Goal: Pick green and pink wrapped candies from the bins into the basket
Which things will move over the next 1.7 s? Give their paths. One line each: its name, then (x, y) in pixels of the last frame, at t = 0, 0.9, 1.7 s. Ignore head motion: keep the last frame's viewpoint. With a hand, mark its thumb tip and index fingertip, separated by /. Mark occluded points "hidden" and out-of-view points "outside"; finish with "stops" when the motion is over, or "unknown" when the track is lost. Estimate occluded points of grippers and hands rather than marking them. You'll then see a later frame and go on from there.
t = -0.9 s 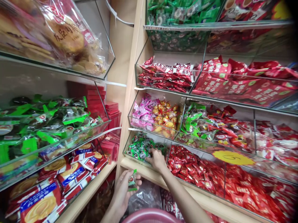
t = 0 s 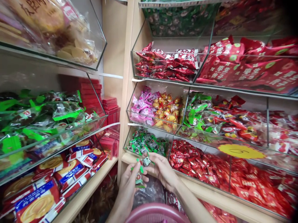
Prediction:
green wrapped candy: (139, 178) (142, 189) (142, 190)
green wrapped candy: (146, 159) (142, 178) (144, 179)
left hand: (142, 163)/(142, 165) (143, 165)/(147, 169) (145, 166)/(146, 171)
right hand: (150, 156)/(146, 155) (142, 170)/(137, 173) (147, 149)/(144, 145)

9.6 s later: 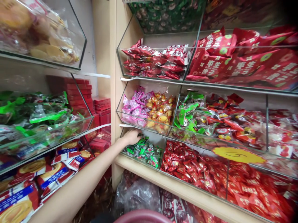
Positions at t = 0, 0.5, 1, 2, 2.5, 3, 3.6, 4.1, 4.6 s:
green wrapped candy: hidden (141, 147) (150, 178) (145, 181) (136, 189) (121, 209) (116, 210) (114, 191) (115, 196)
green wrapped candy: hidden hidden hidden hidden hidden hidden hidden (125, 172) (130, 178)
left hand: (141, 138)/(143, 136) (141, 152)/(142, 146) (141, 180)/(153, 172) (138, 179)/(139, 180) (128, 191)/(130, 194) (128, 191)/(129, 185) (120, 191)/(122, 187) (118, 170)/(125, 171) (125, 175)/(129, 172)

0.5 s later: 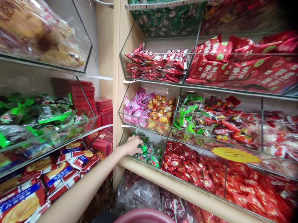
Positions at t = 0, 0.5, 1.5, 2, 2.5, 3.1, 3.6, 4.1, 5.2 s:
green wrapped candy: (142, 147) (151, 176) (147, 180) (138, 187) (124, 206) (119, 207) (117, 189) (118, 194) (122, 207)
green wrapped candy: hidden hidden hidden hidden hidden hidden (127, 170) (132, 177) (138, 181)
left hand: (142, 152)/(143, 147) (142, 178)/(154, 170) (140, 177)/(141, 179) (130, 189)/(132, 192) (130, 189)/(131, 184) (122, 189)/(124, 185) (121, 168)/(127, 170) (127, 174)/(131, 170) (120, 176)/(134, 179)

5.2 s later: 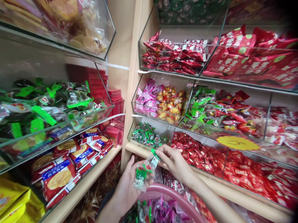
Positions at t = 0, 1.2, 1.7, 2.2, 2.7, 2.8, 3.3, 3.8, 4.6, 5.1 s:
green wrapped candy: (140, 180) (133, 186) (133, 185) (134, 168) (137, 174) (139, 175) (140, 175) (143, 183) (140, 178) (142, 181)
green wrapped candy: hidden hidden hidden (142, 155) (150, 165) (152, 167) (153, 165) (153, 157) (159, 159) (155, 202)
left hand: (136, 156)/(148, 160) (140, 172)/(140, 167) (140, 172)/(139, 166) (140, 155)/(143, 154) (146, 169)/(145, 157) (148, 170)/(147, 158) (151, 169)/(149, 161) (153, 168)/(152, 168) (142, 163)/(146, 164) (143, 164)/(147, 164)
right hand: (157, 151)/(158, 158) (156, 146)/(152, 144) (151, 144)/(148, 141) (150, 159)/(144, 152) (154, 160)/(151, 154) (152, 161)/(150, 157) (155, 156)/(153, 157) (158, 147)/(156, 153) (164, 148)/(163, 155) (154, 181)/(155, 190)

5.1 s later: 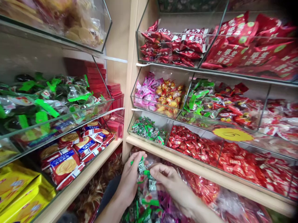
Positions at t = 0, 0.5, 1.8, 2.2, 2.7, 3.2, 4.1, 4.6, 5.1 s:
green wrapped candy: (152, 186) (160, 169) outside hidden hidden hidden hidden hidden hidden
green wrapped candy: hidden hidden hidden hidden hidden hidden (148, 157) (153, 151) (149, 154)
left hand: (142, 154)/(146, 154) (132, 149)/(142, 148) (131, 201)/(136, 188) (140, 207)/(136, 184) (144, 206)/(142, 184) (140, 201)/(136, 179) (146, 145)/(150, 144) (149, 155)/(150, 158) (141, 153)/(142, 154)
right hand: (151, 168)/(152, 176) (164, 164)/(162, 166) (162, 216)/outside (164, 203)/(163, 215) (155, 211)/(155, 207) (163, 137)/(162, 140) (157, 173)/(148, 169) (160, 148)/(160, 151) (156, 152)/(155, 158)

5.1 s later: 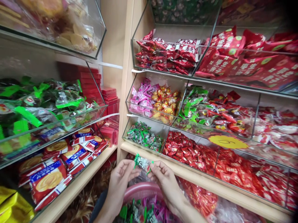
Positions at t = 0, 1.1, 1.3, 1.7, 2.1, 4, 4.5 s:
green wrapped candy: (143, 164) (130, 166) (129, 167) (126, 173) (133, 181) hidden hidden
green wrapped candy: hidden hidden hidden (147, 140) (146, 159) (145, 176) (124, 190)
left hand: (135, 163)/(136, 164) (125, 161)/(128, 155) (125, 162)/(128, 157) (127, 167)/(129, 162) (138, 162)/(140, 167) unknown
right hand: (151, 162)/(150, 168) (151, 148)/(149, 145) (150, 146)/(147, 143) (149, 142)/(147, 139) (150, 157)/(146, 154) (143, 184)/(147, 176) (150, 144)/(146, 140)

